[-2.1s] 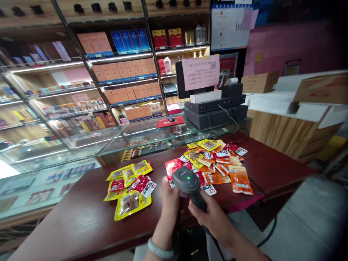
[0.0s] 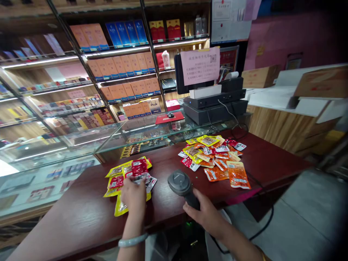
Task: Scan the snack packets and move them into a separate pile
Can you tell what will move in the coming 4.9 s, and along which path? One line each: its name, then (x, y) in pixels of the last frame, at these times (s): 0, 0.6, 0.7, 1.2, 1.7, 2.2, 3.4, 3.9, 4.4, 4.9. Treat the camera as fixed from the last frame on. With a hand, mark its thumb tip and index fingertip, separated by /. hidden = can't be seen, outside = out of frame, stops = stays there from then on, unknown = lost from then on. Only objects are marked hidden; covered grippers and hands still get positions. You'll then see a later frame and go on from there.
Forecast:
black barcode scanner: (182, 187) (232, 189) (244, 188) (244, 185) (193, 179) (189, 186) (211, 178) (194, 175) (178, 173) (207, 172)
red snack packet: (139, 170) (134, 179) stops
orange snack packet: (238, 175) (238, 175) (238, 175) (217, 166) (180, 167) (145, 172) (153, 172) stops
yellow snack packet: (194, 154) (194, 154) (194, 154) (194, 154) (194, 154) (194, 154) (186, 158) (166, 159) (146, 166) (146, 166)
left hand: (144, 176)/(136, 178) (219, 177)/(217, 175) (226, 175)/(222, 173) (216, 176)/(212, 171) (186, 180)/(181, 178) (145, 172)/(132, 171) (178, 149)/(177, 153) (162, 159)/(162, 162) (140, 160)/(129, 158) (199, 159)/(195, 160)
right hand: (185, 206)/(184, 200) (234, 210)/(231, 201) (245, 209)/(243, 204) (245, 203)/(242, 201) (195, 197)/(196, 197) (193, 205)/(191, 196) (213, 195)/(211, 190) unknown

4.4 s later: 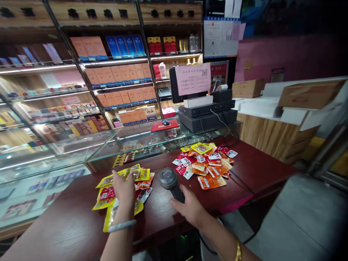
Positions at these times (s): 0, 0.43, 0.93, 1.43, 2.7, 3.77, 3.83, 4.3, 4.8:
black barcode scanner: (170, 181) (199, 180) (216, 178) (199, 178) (181, 186) (202, 182) (204, 181) (180, 186) (179, 187)
orange snack packet: hidden hidden (194, 166) (170, 164) (115, 176) (113, 170) stops
orange snack packet: hidden hidden hidden hidden (196, 168) (186, 172) (181, 168) (165, 174) (153, 179)
left hand: (133, 169)/(122, 167) (193, 167)/(189, 168) (192, 166)/(188, 167) (172, 169)/(169, 170) (146, 172)/(135, 170) (182, 162)/(178, 163) (176, 161)/(174, 164) (156, 169)/(156, 174) (139, 176)/(140, 180)
right hand: (171, 200)/(170, 190) (200, 198)/(198, 188) (215, 193)/(213, 186) (199, 196)/(198, 191) (183, 205)/(182, 198) unknown

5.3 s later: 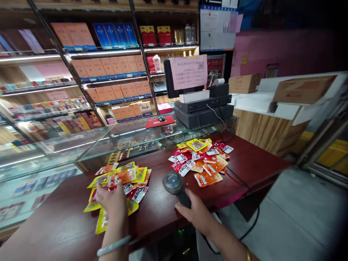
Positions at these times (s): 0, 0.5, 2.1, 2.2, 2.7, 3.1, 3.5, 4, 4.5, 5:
black barcode scanner: (175, 186) (208, 173) hidden (179, 177) (181, 182) (198, 175) (203, 170) (203, 170) (202, 171) (173, 175)
yellow snack packet: (196, 144) (196, 144) (169, 162) (163, 166) (120, 181) (125, 177) stops
yellow snack packet: hidden hidden (185, 144) (185, 144) (185, 144) (185, 144) (186, 143) (187, 143) (183, 145) (155, 164)
right hand: (178, 205)/(175, 195) (207, 188)/(205, 181) unknown

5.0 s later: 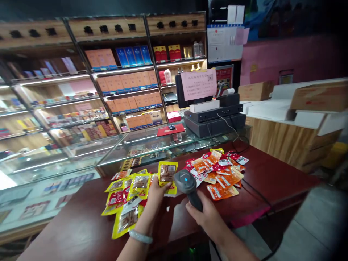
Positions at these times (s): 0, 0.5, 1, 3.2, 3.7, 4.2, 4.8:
black barcode scanner: (186, 184) (167, 192) (189, 193) hidden (219, 186) (211, 182) (196, 186)
yellow snack packet: (167, 173) (151, 183) (126, 186) stops
yellow snack packet: (170, 189) (170, 189) (170, 189) (150, 176) (143, 185) stops
red snack packet: hidden hidden hidden (188, 171) (194, 166) (186, 171) (154, 179)
left hand: (172, 183)/(165, 180) (156, 194)/(149, 193) (148, 180)/(136, 173) (155, 171)/(143, 164) (195, 170)/(188, 166) (186, 175)/(179, 174) (155, 178)/(145, 174)
right hand: (187, 204)/(186, 195) (167, 212)/(168, 204) (192, 214)/(190, 205) unknown

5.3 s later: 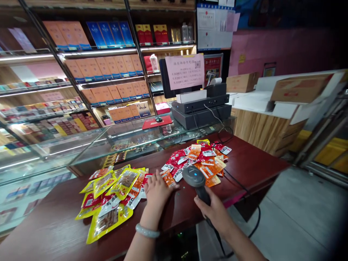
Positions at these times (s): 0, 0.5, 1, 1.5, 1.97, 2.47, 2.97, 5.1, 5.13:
black barcode scanner: (195, 180) (193, 183) (186, 189) (172, 198) (184, 190) (186, 181) (177, 182) (198, 184) (198, 184)
red snack packet: (146, 183) (149, 202) (146, 207) (143, 207) (143, 207) (143, 207) (143, 207) hidden hidden
orange snack packet: (167, 178) (162, 181) (155, 179) (140, 181) (145, 166) (145, 166) (145, 166) hidden hidden
red snack packet: hidden hidden hidden (170, 165) (170, 165) (166, 166) (148, 170) stops
left hand: (176, 184)/(159, 172) (165, 185)/(160, 170) (160, 173)/(153, 171) (146, 172)/(140, 172) (166, 163)/(157, 162) (167, 171)/(162, 168) (151, 175)/(143, 169) (178, 177)/(167, 168) (178, 178)/(168, 167)
right hand: (193, 196)/(194, 192) (193, 201)/(192, 192) (187, 210)/(187, 197) (174, 220)/(174, 209) (187, 212)/(186, 202) (188, 201)/(187, 190) (178, 201)/(178, 193) (199, 203)/(198, 194) (199, 203)/(198, 194)

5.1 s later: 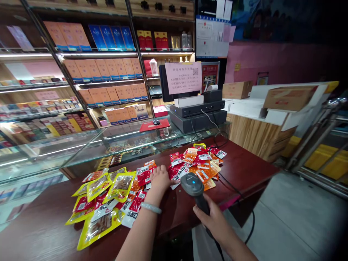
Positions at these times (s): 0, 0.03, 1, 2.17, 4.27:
black barcode scanner: (194, 188) (194, 188) (173, 191) (194, 185) hidden
red snack packet: (174, 175) (174, 175) (156, 177) (142, 178) hidden
red snack packet: hidden hidden hidden (170, 160) (139, 173)
left hand: (174, 181)/(164, 171) (174, 182)/(164, 171) (153, 180)/(141, 167) (167, 164)/(167, 164) (178, 168)/(169, 162)
right hand: (194, 207)/(193, 198) (194, 207)/(193, 198) (174, 213)/(174, 205) (194, 203)/(194, 194) unknown

